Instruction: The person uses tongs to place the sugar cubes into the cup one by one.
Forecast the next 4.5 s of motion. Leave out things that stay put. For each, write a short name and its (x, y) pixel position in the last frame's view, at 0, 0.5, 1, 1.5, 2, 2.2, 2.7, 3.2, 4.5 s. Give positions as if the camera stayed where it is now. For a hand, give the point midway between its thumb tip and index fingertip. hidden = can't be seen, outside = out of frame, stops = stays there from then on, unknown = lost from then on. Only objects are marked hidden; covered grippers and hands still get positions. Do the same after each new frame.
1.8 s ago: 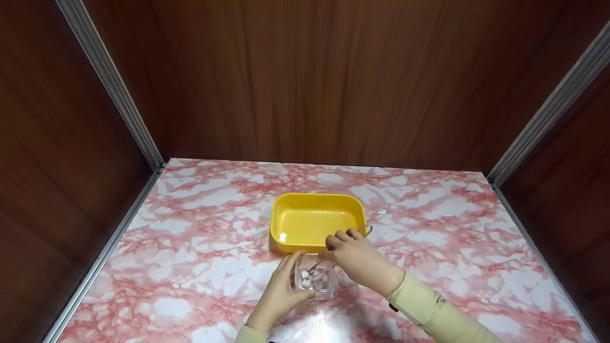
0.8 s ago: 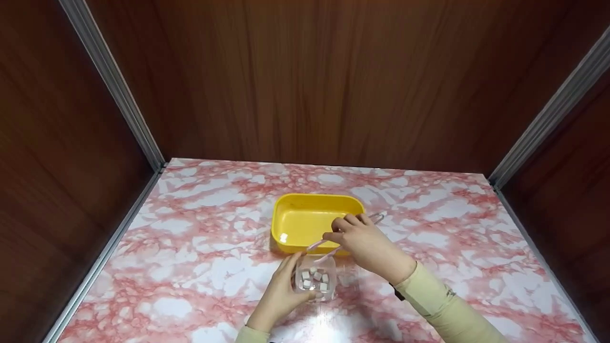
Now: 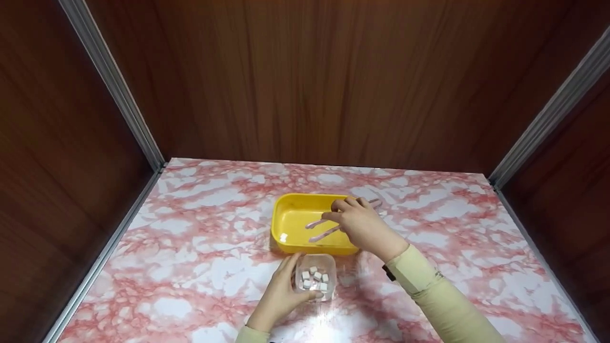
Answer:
pink plastic tongs: (341, 219) (338, 214) (332, 212) (324, 211) (312, 216) (312, 216) (310, 216) stops
right hand: (336, 222) (332, 216) (325, 213) (319, 212) (310, 217) (310, 218) (307, 218) (304, 220) (301, 221)

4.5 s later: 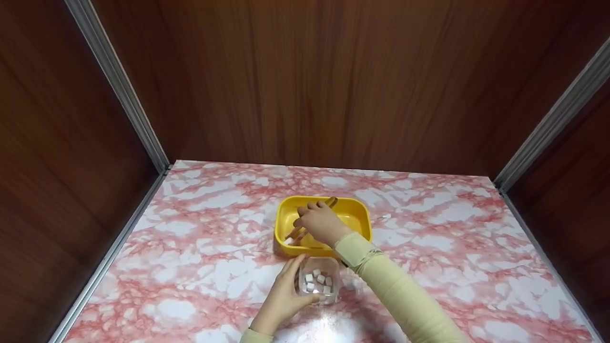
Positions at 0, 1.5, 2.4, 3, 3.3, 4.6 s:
pink plastic tongs: (311, 221) (325, 218) (340, 217) (348, 218) (354, 219) (353, 233)
white sugar cube: (289, 241) (302, 236) (316, 233) (322, 233) (326, 236) (322, 252)
right hand: (305, 224) (319, 221) (337, 217) (344, 217) (347, 219) (346, 236)

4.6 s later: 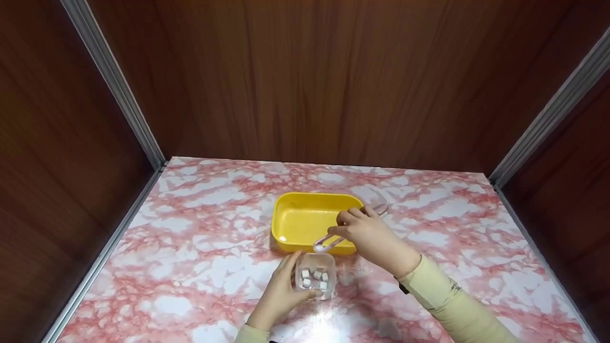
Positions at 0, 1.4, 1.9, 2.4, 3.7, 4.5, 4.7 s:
pink plastic tongs: (349, 230) (334, 255) (338, 251) (341, 243) (339, 221) (331, 210) (326, 211)
white sugar cube: (318, 248) (308, 278) hidden hidden hidden hidden hidden
right hand: (342, 233) (332, 260) (335, 256) (335, 249) (332, 224) (323, 213) (318, 213)

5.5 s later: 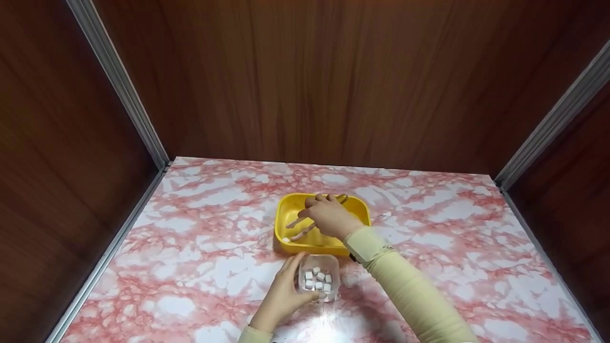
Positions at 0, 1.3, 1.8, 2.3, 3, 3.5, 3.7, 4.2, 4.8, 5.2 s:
pink plastic tongs: (315, 216) (308, 221) (309, 222) (311, 222) (321, 219) (333, 215) (339, 215) (347, 215) (352, 217) (358, 218)
white sugar cube: (286, 240) (286, 240) (286, 241) (289, 241) (298, 238) (308, 232) (314, 232) (320, 231) (324, 233) (327, 235)
right hand: (311, 218) (305, 223) (305, 225) (305, 227) (317, 221) (330, 217) (335, 217) (343, 216) (347, 218) (351, 221)

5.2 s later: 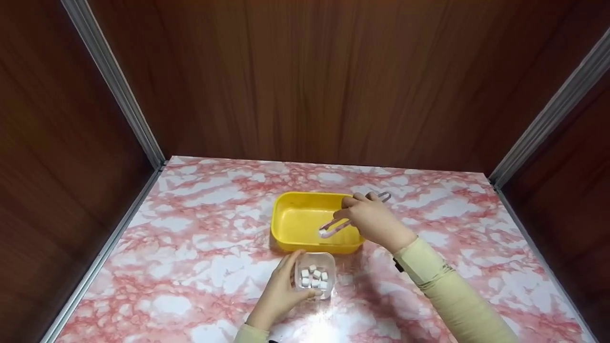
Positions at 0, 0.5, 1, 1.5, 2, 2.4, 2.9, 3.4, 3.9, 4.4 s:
pink plastic tongs: (354, 216) (349, 231) (345, 244) (338, 251) (339, 250) (338, 251) (341, 249) (360, 248) (381, 252) (401, 262)
white sugar cube: (323, 232) (318, 251) (317, 266) (313, 275) (313, 275) (312, 276) hidden hidden hidden hidden
right hand: (347, 219) (341, 235) (337, 252) (336, 257) (336, 257) (336, 256) (337, 252) (353, 250) (374, 252) (393, 263)

